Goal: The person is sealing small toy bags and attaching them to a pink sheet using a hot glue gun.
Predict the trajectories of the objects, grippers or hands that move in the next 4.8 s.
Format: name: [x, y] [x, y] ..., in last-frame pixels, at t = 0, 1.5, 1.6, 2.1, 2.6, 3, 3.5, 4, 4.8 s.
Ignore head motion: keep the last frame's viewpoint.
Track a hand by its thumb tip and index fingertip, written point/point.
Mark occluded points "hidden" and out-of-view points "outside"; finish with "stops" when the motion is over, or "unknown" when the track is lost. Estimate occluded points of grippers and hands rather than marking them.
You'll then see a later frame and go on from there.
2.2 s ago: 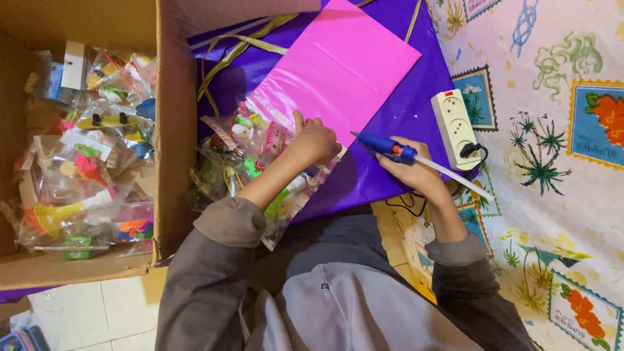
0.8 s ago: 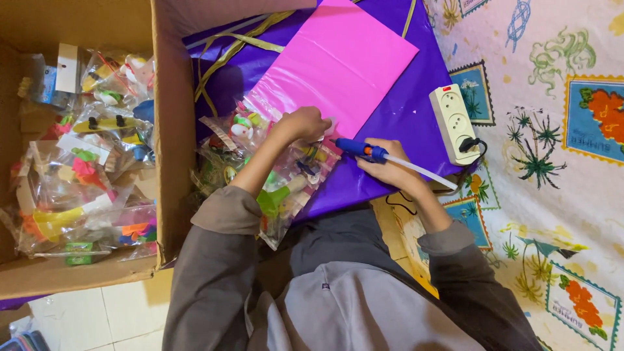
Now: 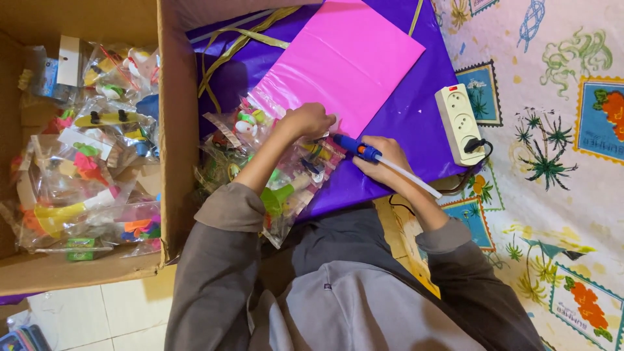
blue hot glue gun: [357, 147] [374, 153] [384, 153] [396, 157] [397, 156] [397, 156] [399, 156] [399, 157] [382, 161]
small clear toy bag with white header: [318, 148] [325, 157] [327, 157] [337, 147] [337, 147] [330, 160] [340, 154] [310, 144] [322, 158]
left hand: [336, 120]/[320, 124] [344, 132]/[329, 136] [345, 140]/[329, 139] [338, 161]/[328, 149] [331, 160]/[329, 144] [339, 151]/[329, 137] [339, 141]/[335, 134] [339, 149]/[337, 147] [340, 134]/[328, 139]
right hand: [354, 161]/[366, 159] [367, 165]/[376, 165] [376, 167]/[386, 167] [388, 169]/[397, 174] [386, 167]/[393, 172] [386, 167]/[394, 172] [386, 166]/[393, 171] [385, 167]/[393, 173] [373, 173]/[382, 175]

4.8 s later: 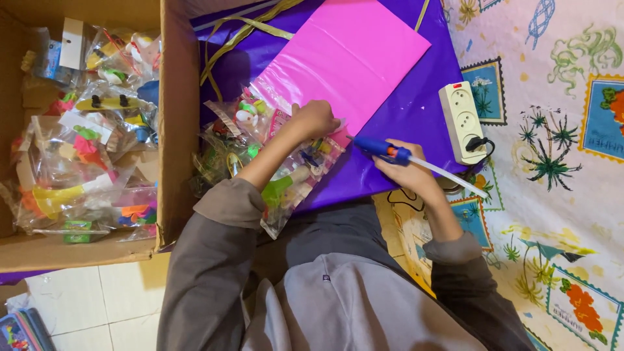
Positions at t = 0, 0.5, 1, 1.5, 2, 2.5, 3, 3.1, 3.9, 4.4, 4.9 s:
blue hot glue gun: [381, 149] [367, 144] [367, 143] [368, 143] [369, 143] [384, 146] [397, 143] [397, 142] [387, 131] [308, 147] [282, 149]
small clear toy bag with white header: [322, 146] [321, 145] [321, 144] [321, 145] [321, 145] [328, 151] [311, 133] [310, 132] [321, 152] [276, 170] [276, 170]
left hand: [340, 122]/[329, 128] [339, 122]/[330, 129] [339, 121]/[330, 127] [341, 121]/[331, 127] [341, 121]/[331, 128] [343, 134]/[332, 133] [337, 143]/[334, 141] [336, 143]/[335, 141] [313, 140]/[309, 125] [248, 159]/[235, 148] [236, 167]/[229, 163]
right hand: [372, 161]/[381, 163] [361, 154]/[375, 159] [360, 152]/[375, 158] [362, 152]/[376, 159] [364, 152]/[378, 159] [380, 159]/[392, 160] [395, 155]/[403, 161] [395, 154]/[403, 160] [370, 141]/[380, 147] [288, 161]/[299, 163] [262, 162]/[275, 174]

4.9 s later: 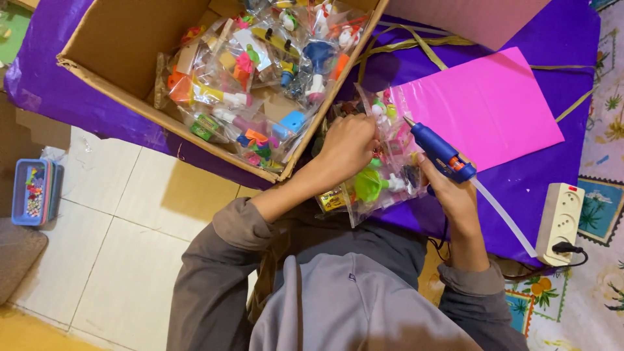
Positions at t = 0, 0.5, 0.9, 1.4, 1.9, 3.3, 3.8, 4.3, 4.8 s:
blue hot glue gun: [444, 153] [473, 160] [493, 170] [519, 188] [512, 182] [386, 143] [386, 140] [425, 147] [519, 195]
small clear toy bag with white header: [413, 166] [413, 166] [452, 167] [458, 169] [464, 172] [435, 167] [435, 167] [435, 167] [459, 182]
left hand: [375, 146]/[370, 139] [400, 146]/[393, 143] [435, 160]/[427, 151] [455, 165]/[464, 159] [433, 158]/[441, 148] [381, 156]/[375, 162] [382, 154]/[374, 157] [421, 166]/[406, 161] [469, 179]/[459, 173]
right hand: [416, 154]/[419, 170] [447, 157]/[447, 163] [466, 165]/[466, 172] [495, 181]/[487, 191] [486, 174]/[478, 182] [461, 197]/[462, 169] [531, 298]/[547, 306] [424, 204]/[458, 154] [493, 199]/[495, 195]

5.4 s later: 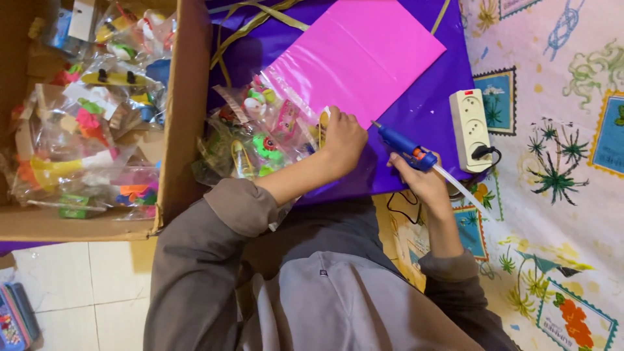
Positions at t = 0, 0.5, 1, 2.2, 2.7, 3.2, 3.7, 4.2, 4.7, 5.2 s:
blue hot glue gun: [407, 148] [400, 157] [386, 150] [383, 150] [375, 159] [390, 155] [397, 154] [391, 160] [384, 155] [386, 154]
small clear toy bag with white header: [323, 127] [321, 119] [334, 150] [335, 152] [333, 134] [330, 116] [322, 119] [328, 115] stops
left hand: [353, 134]/[351, 133] [342, 136]/[342, 132] [338, 134]/[340, 129] [344, 140]/[343, 132] [344, 143]/[341, 133] [342, 140]/[341, 132] [345, 138]/[343, 134] stops
right hand: [388, 152]/[395, 168] [389, 165]/[390, 173] [380, 161]/[387, 170] [375, 158]/[391, 173] [371, 171]/[384, 177] [384, 169]/[396, 175] [389, 162]/[395, 171] [384, 171]/[392, 176] [376, 165]/[388, 169] [378, 160]/[394, 174]

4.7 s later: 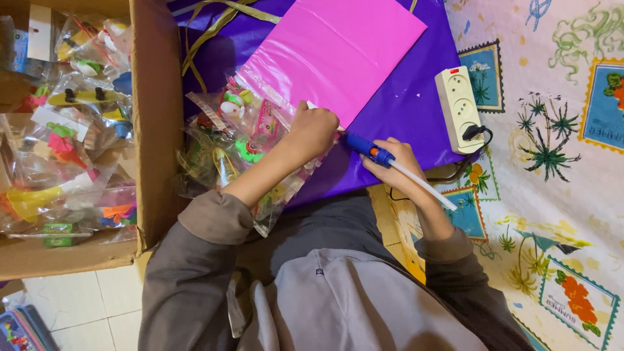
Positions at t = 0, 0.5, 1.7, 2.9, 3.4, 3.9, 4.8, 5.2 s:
right hand: [363, 160]/[376, 163] [365, 155]/[382, 167] [364, 162]/[379, 169] [369, 161]/[386, 169] [366, 164]/[381, 171] [367, 170]/[379, 170] [384, 176]/[376, 157] [392, 174]/[378, 153]

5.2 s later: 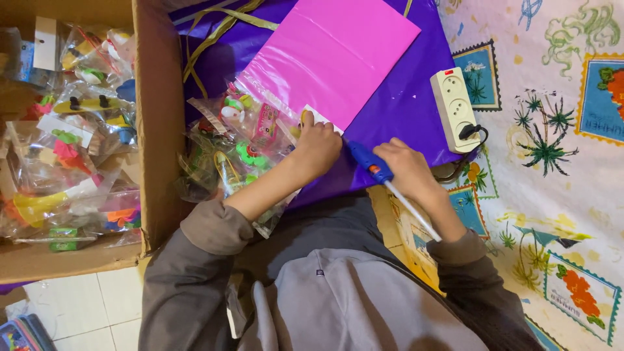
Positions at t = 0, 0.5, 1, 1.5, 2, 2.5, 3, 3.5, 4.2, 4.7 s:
blue hot glue gun: [371, 163] [386, 139] [389, 137] [387, 136] stops
small clear toy bag with white header: [306, 122] [307, 123] [309, 118] [307, 120] [305, 122] [326, 140] [327, 140] [317, 146] [316, 144] [318, 151]
left hand: [333, 141]/[331, 139] [334, 143]/[333, 140] [324, 139]/[332, 128] [327, 144]/[338, 139] [331, 148]/[338, 134] [325, 140]/[327, 124] [330, 134]/[329, 127] [326, 105]/[321, 110] [325, 115]/[317, 118] [323, 121]/[321, 114]
right hand: [390, 177]/[376, 157] [399, 160]/[396, 134] [390, 160]/[401, 136] [390, 161]/[401, 137] [376, 153]/[372, 136] [351, 157]/[346, 146] [350, 158]/[346, 149] [349, 150]/[343, 139] [342, 144]/[337, 133] [340, 146]/[342, 140]

